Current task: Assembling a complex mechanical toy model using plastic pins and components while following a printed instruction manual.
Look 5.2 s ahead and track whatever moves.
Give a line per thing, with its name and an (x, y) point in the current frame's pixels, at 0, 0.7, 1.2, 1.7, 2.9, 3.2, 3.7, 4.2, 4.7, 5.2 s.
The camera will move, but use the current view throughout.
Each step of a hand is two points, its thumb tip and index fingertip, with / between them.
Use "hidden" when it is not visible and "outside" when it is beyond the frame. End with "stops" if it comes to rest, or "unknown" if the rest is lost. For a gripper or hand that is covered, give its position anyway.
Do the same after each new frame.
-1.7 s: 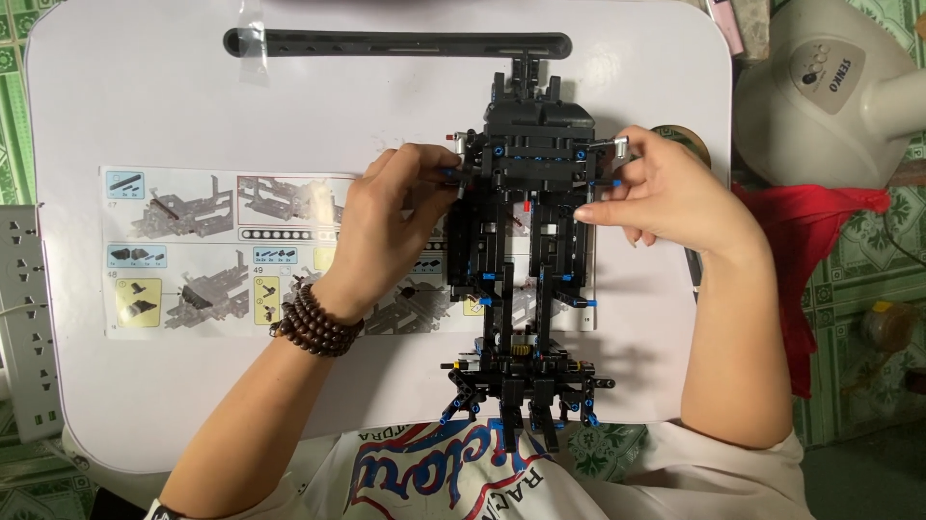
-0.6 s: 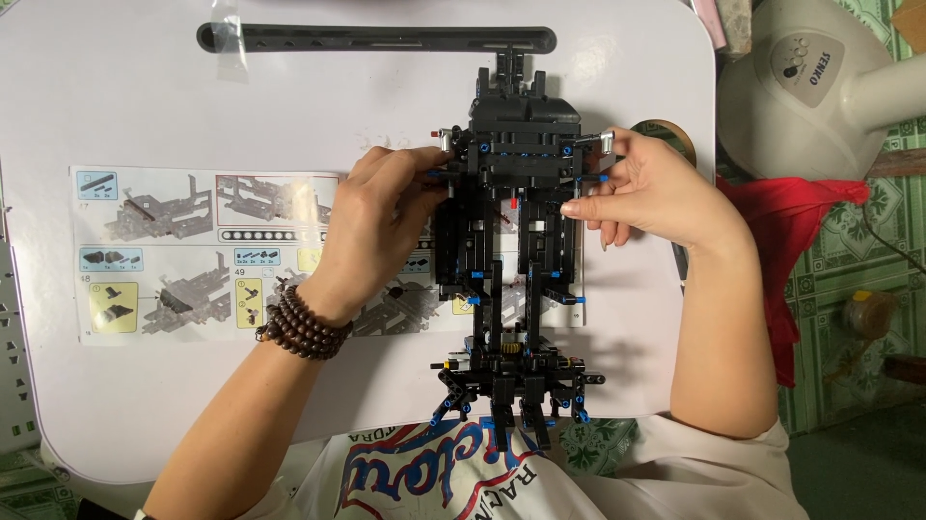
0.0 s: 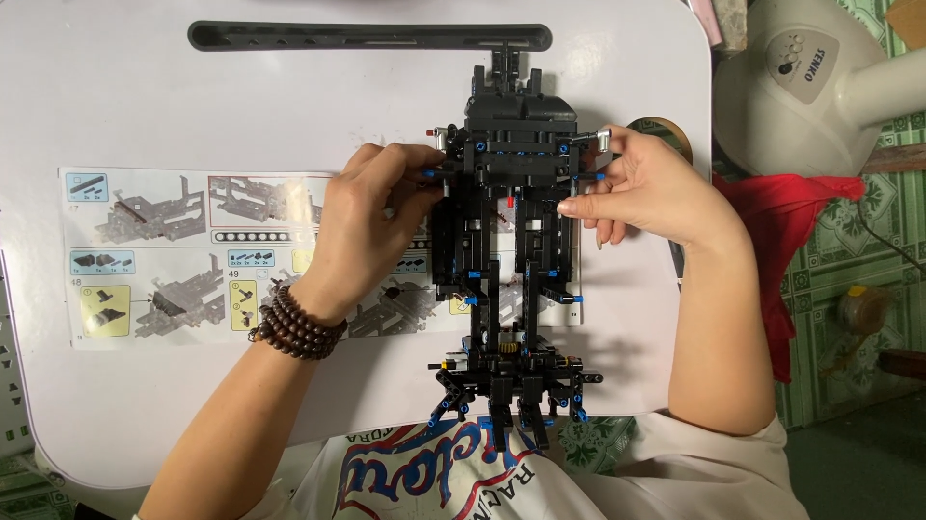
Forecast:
left hand: (428, 194)/(436, 160) (445, 196)/(447, 168) (447, 187)/(436, 183) (447, 193)/(440, 193) (467, 193)/(433, 188) (466, 187)/(435, 182) (467, 188)/(438, 185) (471, 183)/(444, 204) (460, 178)/(439, 210) (456, 191)/(436, 200)

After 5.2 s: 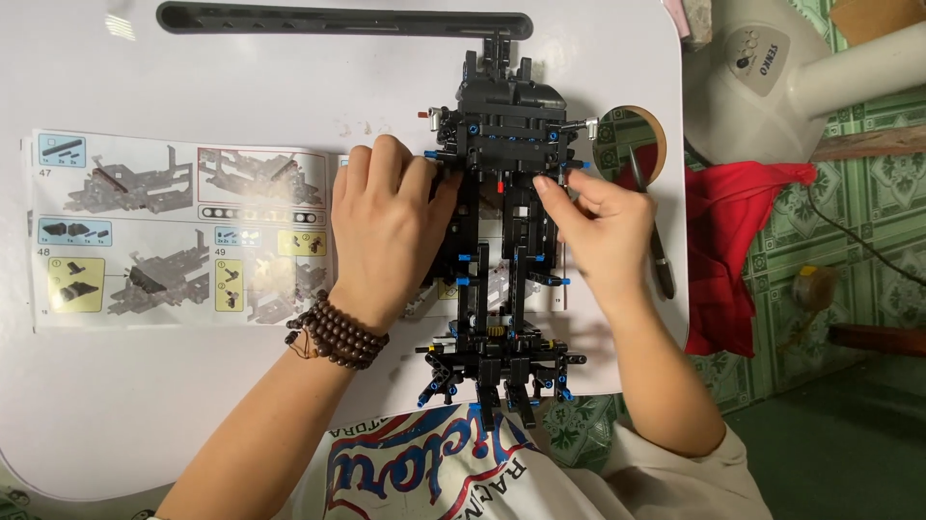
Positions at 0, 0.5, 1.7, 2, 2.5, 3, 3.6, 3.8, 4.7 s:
left hand: (442, 177)/(423, 186) (447, 168)/(426, 189) (448, 167)/(421, 190) (454, 168)/(420, 189) (454, 166)/(425, 192) (445, 185)/(431, 185) (416, 155)/(426, 145) (418, 152)/(426, 146) (412, 166)/(431, 146)
right hand: (549, 185)/(557, 178) (548, 177)/(542, 197) (554, 177)/(547, 181) (552, 178)/(550, 185) (550, 177)/(544, 200) (575, 173)/(556, 200) (584, 162)/(578, 145) (583, 160)/(574, 150) (594, 166)/(586, 142)

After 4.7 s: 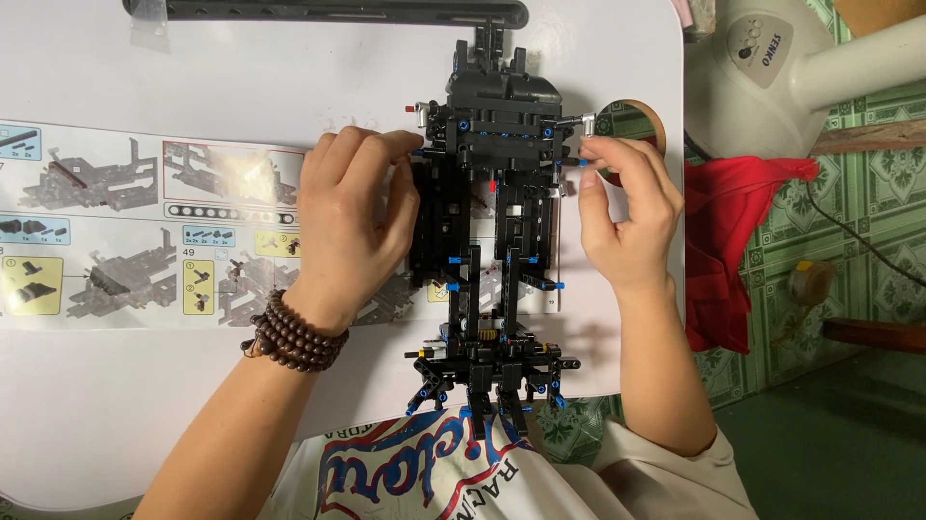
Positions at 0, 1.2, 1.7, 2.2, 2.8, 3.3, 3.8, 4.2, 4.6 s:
left hand: (398, 166)/(418, 145) (437, 178)/(425, 168) (434, 170)/(424, 165) (438, 178)/(422, 165) (457, 158)/(401, 92) (448, 137)/(431, 98) (406, 149)/(403, 139) (426, 160)/(431, 143) (445, 173)/(452, 143)
right hand: (592, 166)/(583, 141) (553, 184)/(571, 145) (552, 180)/(572, 141) (553, 181)/(567, 146) (531, 194)/(563, 145) (535, 195)/(563, 145) (553, 189)/(570, 165) (519, 162)/(525, 156) (522, 163)/(521, 157)

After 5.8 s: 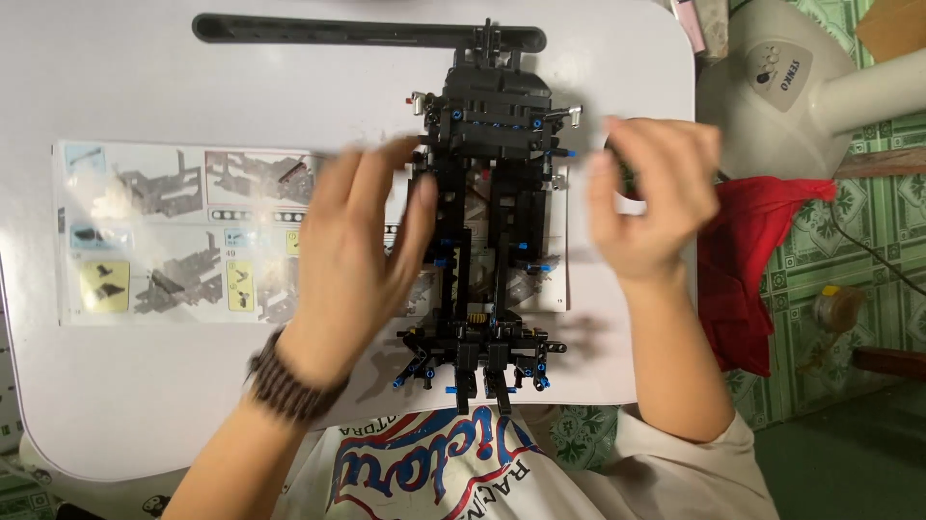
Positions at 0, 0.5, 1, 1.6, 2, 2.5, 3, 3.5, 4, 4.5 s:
black toy car chassis model: (483, 218) (477, 215) (491, 206) (501, 189) (495, 201) (484, 209) (490, 206) (488, 204) (505, 194) (502, 210)
left hand: (434, 194)/(421, 148) (458, 265)/(444, 232) (457, 229)/(452, 217) (362, 138)/(362, 93) (382, 151)/(373, 72) (476, 117)/(462, 71) (491, 74)/(478, 112) (494, 80)/(484, 104) (350, 157)/(359, 95) (369, 192)/(374, 126)
right hand: (595, 150)/(592, 135) (569, 173)/(563, 165) (593, 128)/(562, 132) (541, 171)/(535, 152) (540, 176)/(537, 164) (554, 172)/(493, 199) (538, 181)/(513, 163) (546, 185)/(516, 165) (560, 168)/(537, 177) (576, 154)/(525, 196)

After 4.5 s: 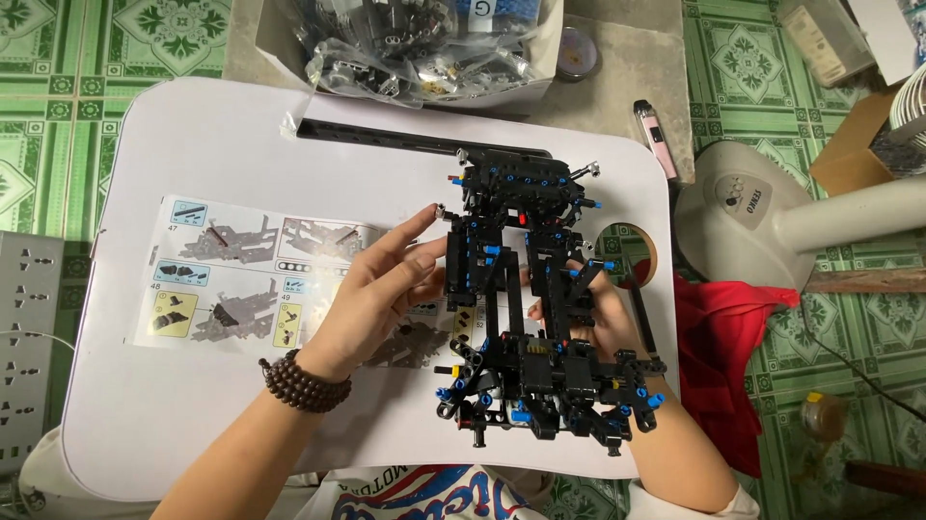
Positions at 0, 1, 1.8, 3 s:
black toy car chassis model: (524, 282) (501, 284) (518, 286) (521, 280)
left hand: (423, 259)/(429, 210) (427, 261)/(427, 221) (450, 227)/(448, 216) (483, 174)/(467, 213)
right hand: (581, 245)/(539, 275) (536, 278)/(531, 275) (605, 227)/(598, 242) (591, 197)/(587, 209)

